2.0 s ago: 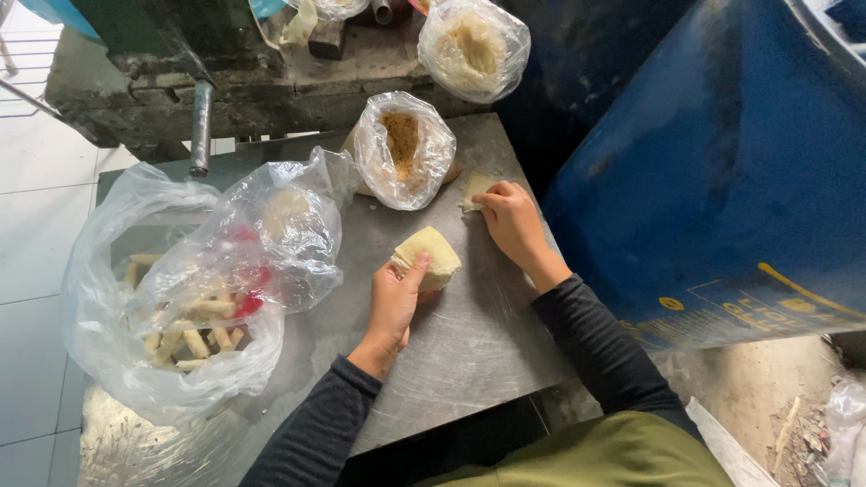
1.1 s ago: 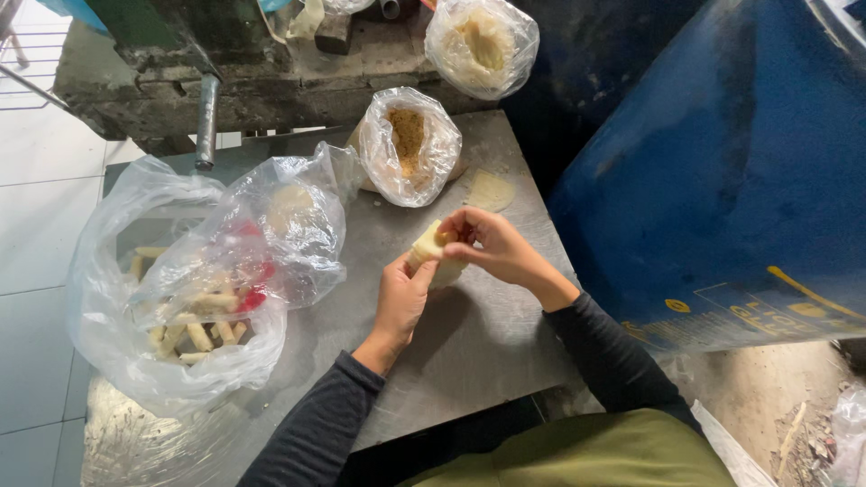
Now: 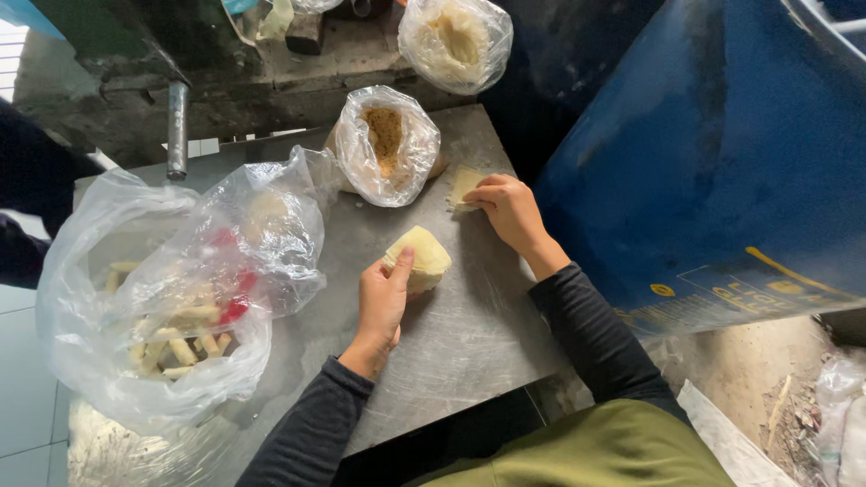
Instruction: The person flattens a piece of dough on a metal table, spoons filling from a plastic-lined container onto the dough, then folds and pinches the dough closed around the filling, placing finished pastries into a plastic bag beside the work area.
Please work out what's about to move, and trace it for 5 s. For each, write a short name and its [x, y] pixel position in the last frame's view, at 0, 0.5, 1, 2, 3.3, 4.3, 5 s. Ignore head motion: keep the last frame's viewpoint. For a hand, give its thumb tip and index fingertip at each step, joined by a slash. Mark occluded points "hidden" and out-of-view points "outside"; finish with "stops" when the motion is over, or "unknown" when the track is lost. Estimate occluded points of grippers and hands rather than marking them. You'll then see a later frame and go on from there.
thin dough wrapper: hidden hidden [423, 238] [472, 192] [478, 192] [478, 192] hidden
thin dough wrapper: hidden hidden hidden hidden [430, 245] [499, 162] [475, 196]
left hand: [408, 249]/[420, 251] [412, 248]/[425, 251] [414, 251]/[440, 251] [411, 255]/[427, 250] [420, 254]/[437, 252] [417, 254]/[427, 252] [418, 255]/[430, 256]
right hand: [474, 200]/[466, 198] [474, 201]/[467, 197] [434, 269]/[437, 249] [487, 185]/[483, 182] [444, 243]/[439, 244] [498, 180]/[492, 174] [490, 218]/[475, 211]

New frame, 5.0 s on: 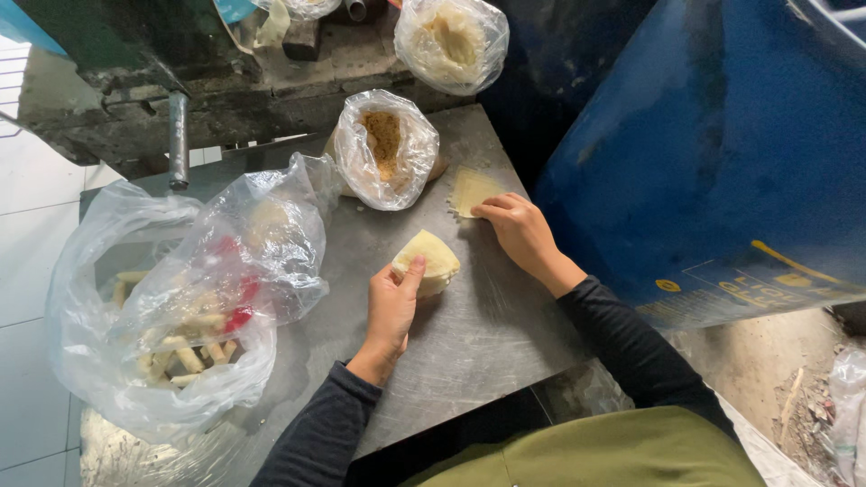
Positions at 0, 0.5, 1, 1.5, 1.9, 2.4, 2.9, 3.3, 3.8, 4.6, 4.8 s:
stack of pale dough wrappers: [428, 261] [441, 266] [446, 268] [443, 261] [442, 261] [446, 261] [443, 271] [439, 264] [440, 264] [441, 252] [443, 250]
thin dough wrapper: hidden [436, 252] [474, 234] [478, 200] [477, 201] [481, 197] [481, 197] hidden hidden hidden hidden
thin dough wrapper: hidden hidden hidden hidden hidden [444, 249] [465, 243] [478, 202] stops
left hand: [419, 257]/[431, 257] [445, 273]/[454, 260] [444, 272]/[455, 266] [438, 266]/[448, 262] [437, 264]/[448, 261] [443, 275]/[455, 263] [444, 266]/[452, 257] [434, 262]/[444, 257] [432, 260]/[447, 255] [441, 272]/[446, 248] [444, 268]/[449, 244]
right hand: [491, 217]/[475, 211] [451, 263]/[447, 246] [487, 219]/[479, 217] [492, 215]/[482, 210] [493, 219]/[483, 212] [460, 274]/[458, 258] [483, 223]/[474, 225] [504, 218]/[492, 215] [497, 229]/[489, 224] [509, 225]/[501, 224] [507, 222]/[505, 213]

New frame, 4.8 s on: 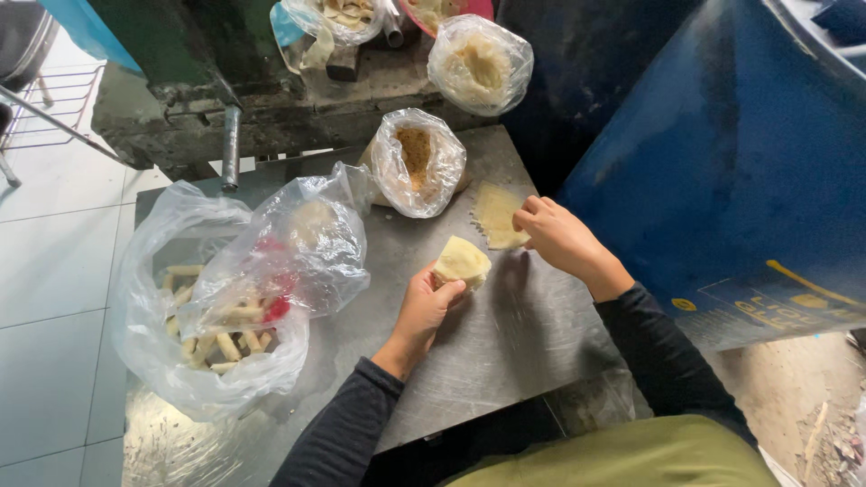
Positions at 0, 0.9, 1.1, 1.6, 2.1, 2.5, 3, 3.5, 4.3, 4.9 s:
thin dough wrapper: hidden hidden hidden [464, 258] [521, 180] [497, 222] [501, 216] [501, 216] [501, 216] hidden
thin dough wrapper: hidden hidden hidden hidden hidden hidden [459, 259] [463, 257] [523, 183] [498, 225]
left hand: [462, 281]/[467, 259] [468, 281]/[473, 248] [467, 286]/[476, 251] [474, 290]/[476, 269] [448, 271]/[455, 264] [448, 272]/[456, 264] [435, 262]/[469, 266] [473, 282]/[479, 273] [447, 265]/[458, 267] [443, 264]/[456, 267]
right hand: [524, 240]/[522, 231] [441, 46]/[452, 22] [469, 244]/[461, 220] [485, 267]/[478, 267] [531, 191]/[525, 190] [527, 240]/[510, 236] [472, 287]/[470, 275] [480, 279]/[476, 278] [525, 197]/[521, 194] [519, 243]/[510, 241]

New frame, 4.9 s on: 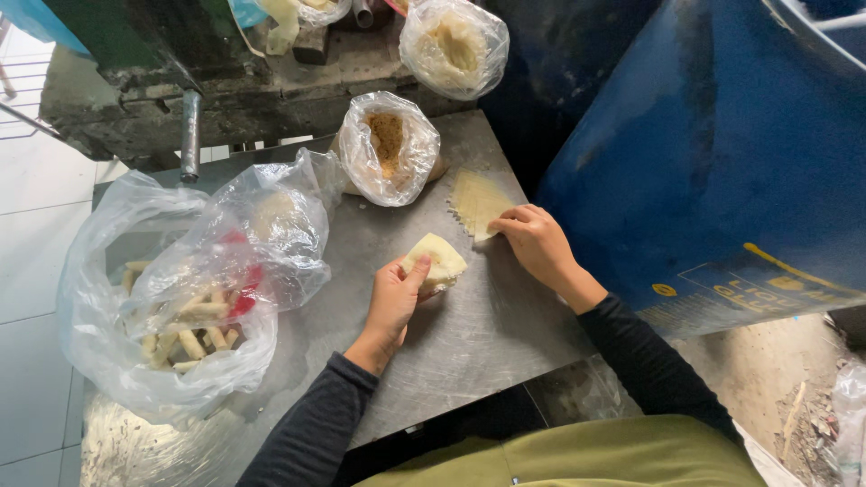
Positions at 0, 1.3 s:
right hand: [503, 231]/[494, 229] [520, 196]/[509, 195]

